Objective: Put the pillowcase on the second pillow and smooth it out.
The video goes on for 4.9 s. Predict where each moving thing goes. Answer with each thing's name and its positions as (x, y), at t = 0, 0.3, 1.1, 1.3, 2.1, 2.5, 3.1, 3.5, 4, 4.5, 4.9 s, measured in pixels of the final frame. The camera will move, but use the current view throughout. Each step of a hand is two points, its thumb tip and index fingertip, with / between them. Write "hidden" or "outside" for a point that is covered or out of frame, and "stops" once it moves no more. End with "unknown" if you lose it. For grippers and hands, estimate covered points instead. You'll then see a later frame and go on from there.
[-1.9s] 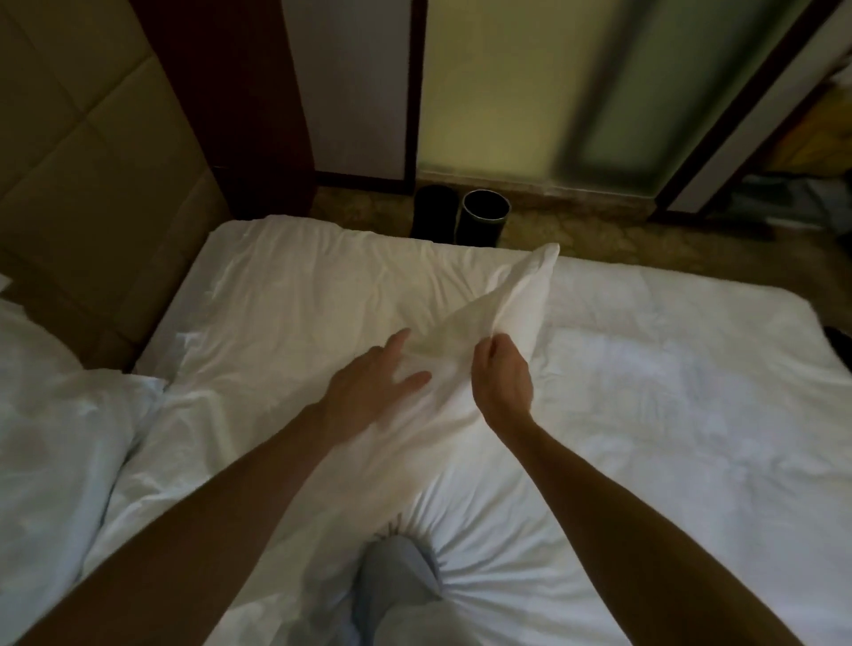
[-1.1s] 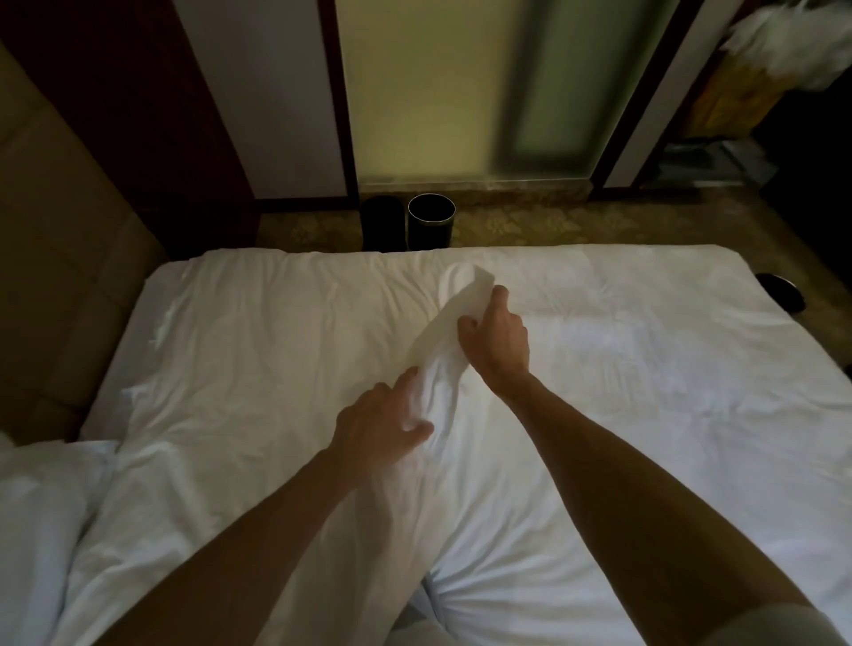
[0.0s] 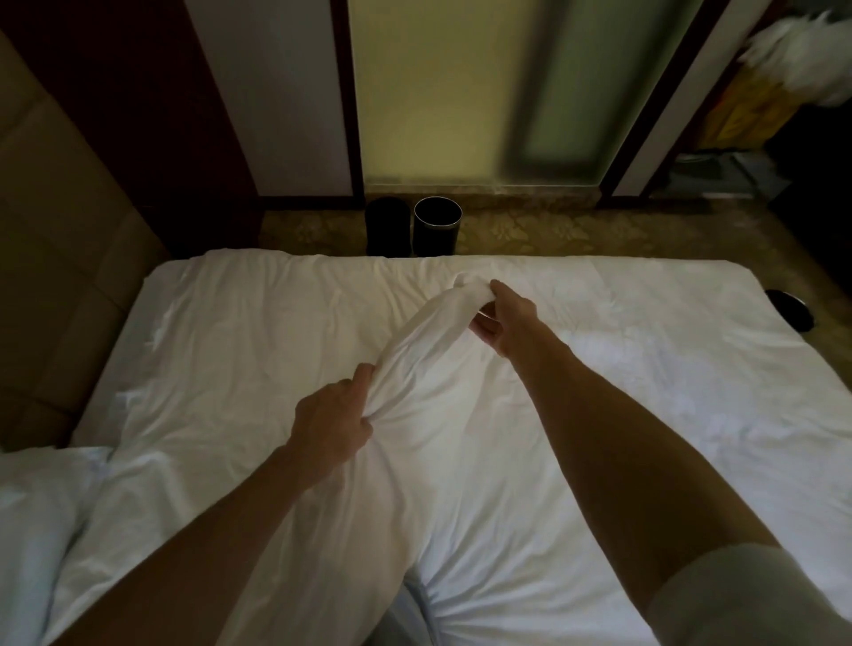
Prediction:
white pillow: (386, 466) (391, 456) (363, 513) (349, 514) (317, 507) (297, 524) (302, 473) (328, 445) (336, 420) (339, 442) (333, 395)
left hand: (365, 417)/(369, 371) (350, 434)/(350, 386) (361, 566)/(305, 489) (309, 557)/(283, 499) (162, 517)/(154, 503) (102, 580)/(94, 548) outside (115, 487)/(104, 466) (110, 434)/(111, 414) (121, 471)/(111, 450) (110, 448)/(96, 430)
right hand: (488, 287)/(481, 294) (492, 309)/(503, 292) (399, 355)/(383, 344) (393, 343)/(375, 331) (385, 367)/(384, 345) (431, 357)/(409, 349) (457, 278)/(471, 265) (452, 340)/(450, 323) (465, 319)/(443, 312) (474, 337)/(472, 321) (426, 289)/(426, 282)

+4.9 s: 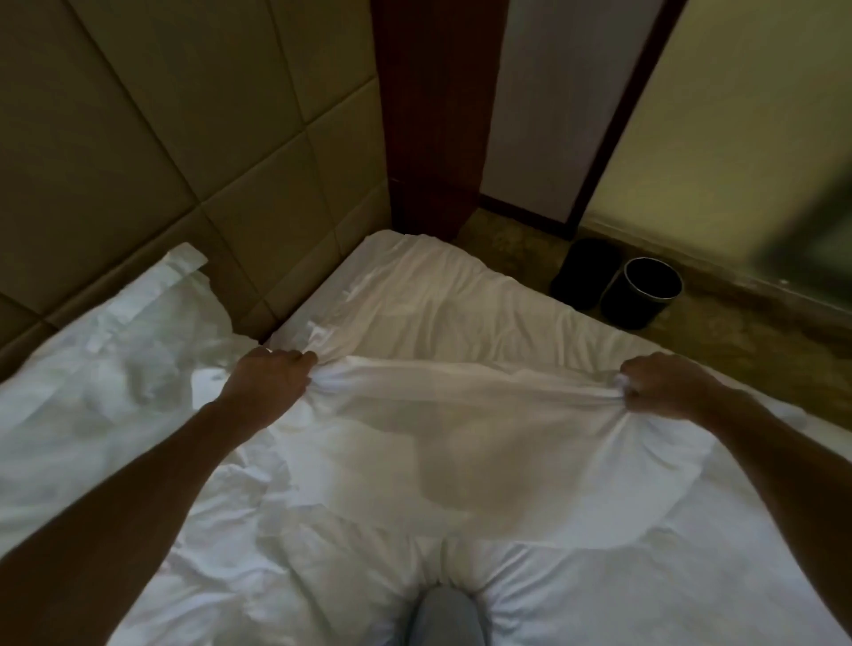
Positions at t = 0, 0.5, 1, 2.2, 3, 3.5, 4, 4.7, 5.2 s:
white pillow: (473, 453) (483, 390) (428, 311) (346, 223) (310, 200) (298, 227) (300, 215) (288, 225) (291, 217)
left hand: (293, 389)/(292, 371) (285, 327)/(298, 301) (281, 223)/(291, 208) (238, 213)/(232, 212) (208, 189)/(202, 181) (204, 221)/(212, 231) (236, 216)/(220, 192) (354, 239)/(365, 216) (341, 241)/(350, 211)
right hand: (624, 398)/(627, 389) (625, 321)/(617, 295) (596, 258)/(596, 239) (415, 95)/(415, 88) (371, 92)/(376, 90) (364, 120)/(359, 115) (331, 178)/(325, 158) (417, 202)/(418, 195) (361, 251)/(367, 263)

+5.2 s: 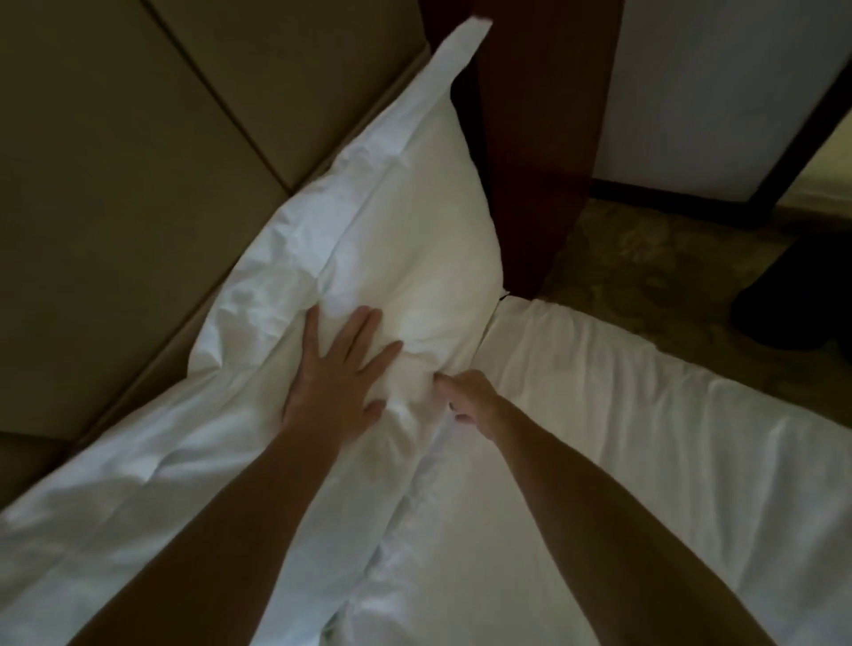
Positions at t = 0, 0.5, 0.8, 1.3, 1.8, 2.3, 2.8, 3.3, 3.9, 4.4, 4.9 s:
white pillow: (286, 386) (284, 401) (297, 384) (287, 398) (295, 383) (295, 383) (295, 383) (229, 397) (291, 437) (322, 428) (346, 386)
left hand: (391, 396)/(401, 333) (391, 396)/(403, 335) (395, 395)/(407, 329) (364, 444)/(388, 367) (329, 503)/(374, 439) (261, 564)/(304, 511) outside outside outside outside outside
right hand: (433, 376)/(445, 391) (440, 393)/(440, 411) (480, 414)/(478, 425) (429, 398)/(426, 368) (444, 356)/(442, 301) (244, 399)/(270, 340) (128, 474)/(161, 412) outside outside outside (74, 561)/(73, 506)

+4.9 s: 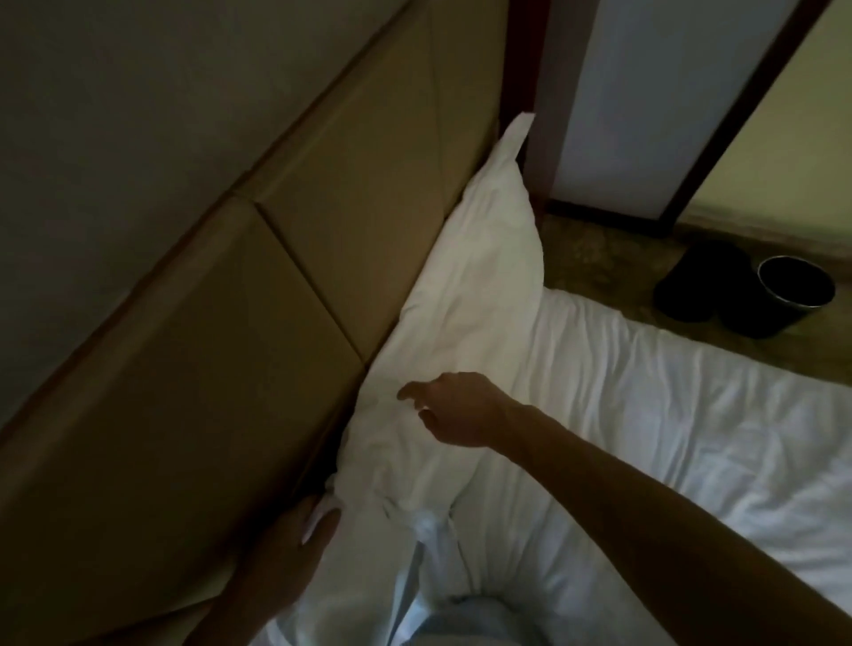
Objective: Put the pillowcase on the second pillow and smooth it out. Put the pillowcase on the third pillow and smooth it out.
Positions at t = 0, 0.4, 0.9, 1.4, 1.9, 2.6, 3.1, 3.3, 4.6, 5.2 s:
white pillow: (346, 599) outside outside outside outside outside outside outside outside outside
left hand: (340, 512)/(338, 494) (339, 509)/(328, 494) (352, 640)/(302, 608) outside/(346, 600) (327, 553)/(304, 518) (346, 556)/(318, 532) outside/(218, 611) (215, 627)/(187, 589) (367, 592)/(327, 556) outside
right hand: (421, 402)/(395, 385) (451, 445)/(425, 425) (548, 586)/(513, 559) outside/(524, 619) (433, 584)/(424, 556) (354, 565)/(350, 563) outside outside (503, 624)/(491, 551) outside

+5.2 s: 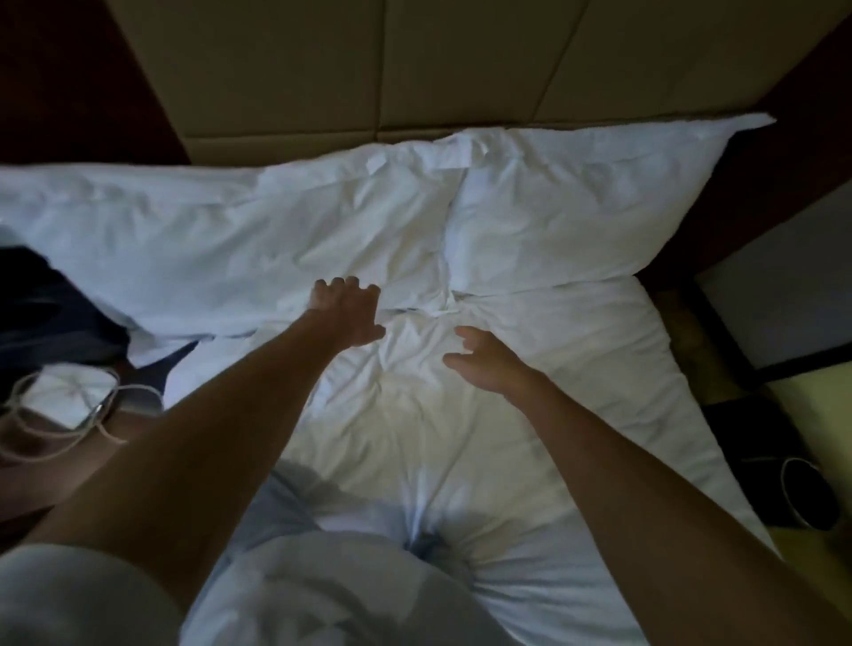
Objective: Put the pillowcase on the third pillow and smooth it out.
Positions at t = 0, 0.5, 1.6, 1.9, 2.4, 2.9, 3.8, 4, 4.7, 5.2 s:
left hand: (385, 328)/(368, 294) (110, 466)/(99, 432) outside outside outside unknown
right hand: (444, 357)/(457, 326) (203, 439)/(235, 407) outside outside outside unknown

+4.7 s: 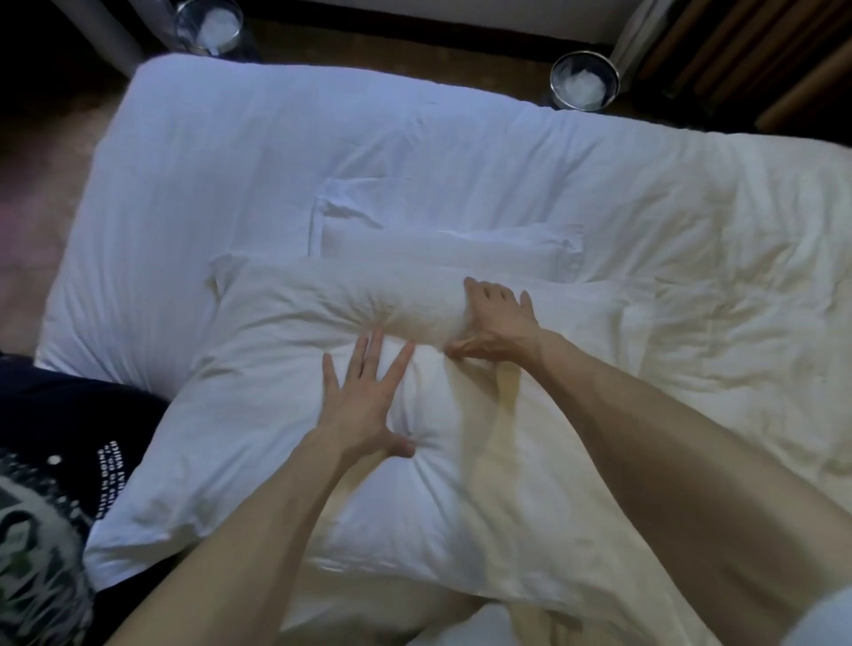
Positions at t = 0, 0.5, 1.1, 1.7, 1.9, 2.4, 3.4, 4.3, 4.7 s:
white pillow: (406, 426) (411, 451) (406, 559) outside outside outside outside outside outside
left hand: (417, 446)/(405, 340) (409, 362)/(407, 355) (351, 519)/(353, 513) outside outside outside outside outside outside
right hand: (449, 349)/(471, 283) (480, 368)/(479, 361) (517, 561)/(506, 565) outside outside outside outside outside unknown

